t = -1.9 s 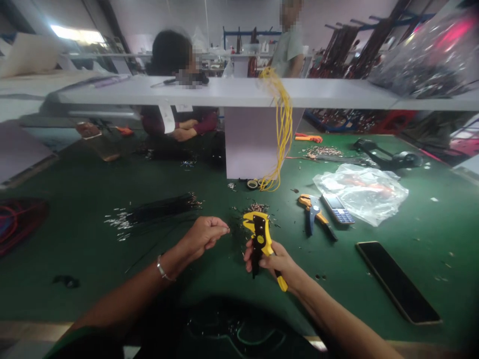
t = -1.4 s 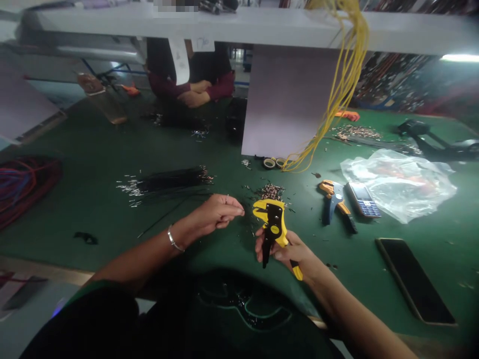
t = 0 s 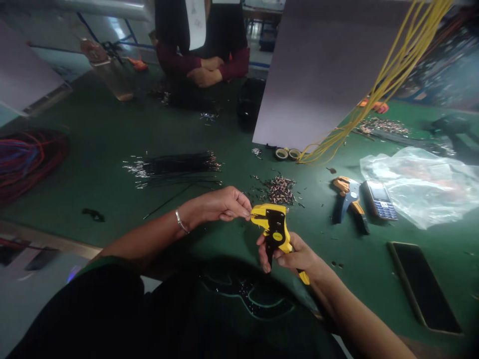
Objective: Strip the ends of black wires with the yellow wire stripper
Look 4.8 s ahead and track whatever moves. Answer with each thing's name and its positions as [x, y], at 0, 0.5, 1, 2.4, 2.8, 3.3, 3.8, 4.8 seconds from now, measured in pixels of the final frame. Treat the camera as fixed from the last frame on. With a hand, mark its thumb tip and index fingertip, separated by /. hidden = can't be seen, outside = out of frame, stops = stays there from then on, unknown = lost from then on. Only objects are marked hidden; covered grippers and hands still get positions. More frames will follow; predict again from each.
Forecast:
yellow wire stripper: [278, 235] [278, 237] [278, 238] [271, 238] [275, 235] [280, 231] [274, 229] [278, 216]
thin black wire: [251, 216] [250, 218] [250, 219] [254, 220] [251, 212] [253, 210] [251, 208] [251, 201]
left hand: [248, 217]/[249, 216] [249, 220]/[249, 217] [248, 220]/[249, 218] [254, 223]/[255, 224] [250, 216]/[252, 214] [249, 212]/[249, 210] [250, 209]/[248, 208] [249, 202]/[247, 205]
right hand: [279, 265]/[260, 245] [278, 267]/[261, 249] [278, 269]/[262, 251] [268, 261]/[265, 255] [268, 257]/[266, 250] [272, 256]/[270, 248] [267, 251]/[267, 244] [269, 240]/[265, 220]

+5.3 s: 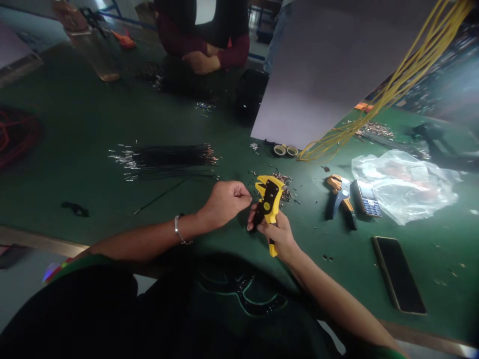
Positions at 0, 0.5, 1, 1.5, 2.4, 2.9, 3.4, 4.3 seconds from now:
yellow wire stripper: [268, 205] [268, 204] [263, 207] [258, 213] stops
left hand: [249, 199]/[248, 203] [253, 203]/[254, 208] [259, 211]/[256, 213] [261, 214]/[252, 215] [263, 217]/[258, 214] [260, 217]/[256, 214] [259, 217]/[259, 212] [263, 221]/[258, 217]
right hand: [258, 227]/[255, 209] [257, 226]/[255, 212] [262, 226]/[261, 207] [263, 226]/[266, 205] [260, 230]/[260, 208] [261, 231]/[259, 209] [262, 229]/[259, 206] [262, 232]/[260, 210]

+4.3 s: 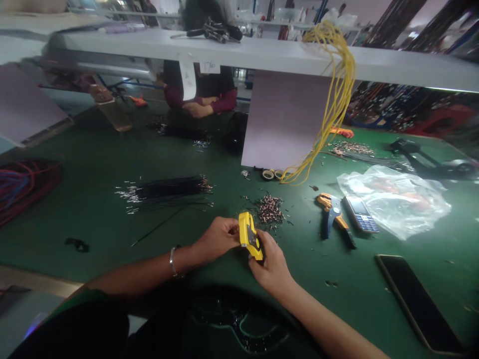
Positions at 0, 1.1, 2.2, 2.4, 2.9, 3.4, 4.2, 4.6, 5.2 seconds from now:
right hand: [255, 257]/[251, 234] [255, 258]/[252, 235] [256, 258]/[254, 236] [257, 259]/[255, 237] [257, 261]/[253, 249] [255, 263]/[254, 260] stops

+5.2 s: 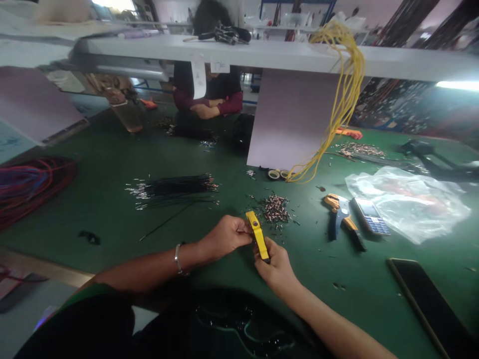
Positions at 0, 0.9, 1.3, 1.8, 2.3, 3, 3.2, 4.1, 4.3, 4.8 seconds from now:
yellow wire stripper: [258, 237] [258, 237] [258, 237] [256, 237] [256, 238] [269, 233] [270, 230] [259, 240] [254, 242] [272, 223]
thin black wire: [251, 236] [250, 237] [251, 237] [249, 237] [248, 237] [244, 216] [245, 216] [237, 206] [235, 202] [240, 209]
left hand: [254, 240]/[257, 241] [255, 242]/[254, 243] [254, 241]/[255, 241] [252, 241]/[253, 242] [250, 243]/[249, 245] [246, 216]/[241, 218] [246, 215]/[241, 218] [238, 205]/[234, 209] [236, 202]/[232, 206] [242, 209]/[236, 212]
right hand: [259, 260]/[259, 257] [256, 256]/[258, 257] [259, 260]/[258, 256] [259, 262]/[257, 257] [262, 262]/[260, 256] [265, 256]/[259, 241] [263, 252]/[259, 234] [258, 268]/[250, 248] [254, 272]/[246, 252] [268, 242]/[264, 231]

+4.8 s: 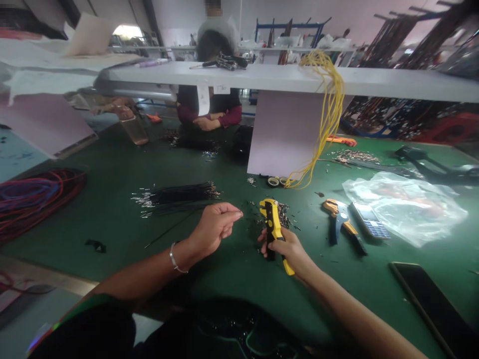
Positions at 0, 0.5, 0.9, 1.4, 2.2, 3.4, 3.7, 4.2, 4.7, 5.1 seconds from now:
yellow wire stripper: [273, 228] [277, 233] [277, 237] [279, 240] [282, 241] [296, 240] [295, 241] [292, 244] [283, 243] [270, 241]
thin black wire: [242, 214] [245, 221] [248, 225] [251, 229] [254, 237] [260, 254] [260, 255] [256, 261] [248, 230] [242, 225]
left hand: [244, 214]/[239, 217] [247, 220]/[242, 221] [250, 223]/[244, 226] [252, 227]/[247, 229] [254, 236]/[251, 238] [259, 256]/[257, 260] [259, 258]/[257, 261] [254, 260]/[252, 261] [246, 230]/[245, 236] [239, 224]/[240, 231]
right hand: [270, 247]/[266, 236] [269, 252]/[267, 234] [270, 261]/[265, 240] [270, 262]/[267, 248] [271, 258]/[268, 246] [281, 270]/[274, 248] [280, 269]/[274, 247] [280, 274]/[273, 251] [275, 273]/[265, 249] [264, 269]/[255, 249]

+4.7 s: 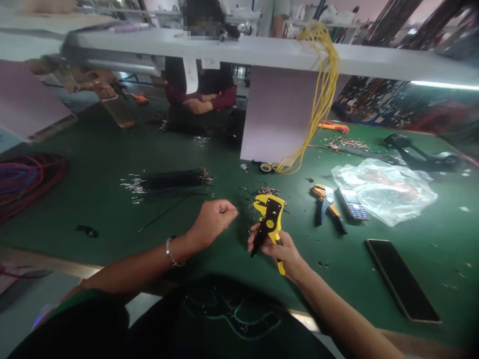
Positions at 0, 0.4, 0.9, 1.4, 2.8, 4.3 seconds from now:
yellow wire stripper: [270, 224] [258, 223] [253, 222] [257, 219] [242, 234] [242, 233]
left hand: [236, 213]/[235, 219] [229, 208]/[230, 214] [231, 207]/[233, 212] [235, 212]/[235, 217] [239, 232]/[233, 234] [242, 230]/[236, 232]
right hand: [262, 251]/[254, 230] [252, 247]/[245, 230] [246, 244]/[240, 227] [251, 242]/[243, 225] [254, 246]/[249, 228] [251, 249]/[249, 241]

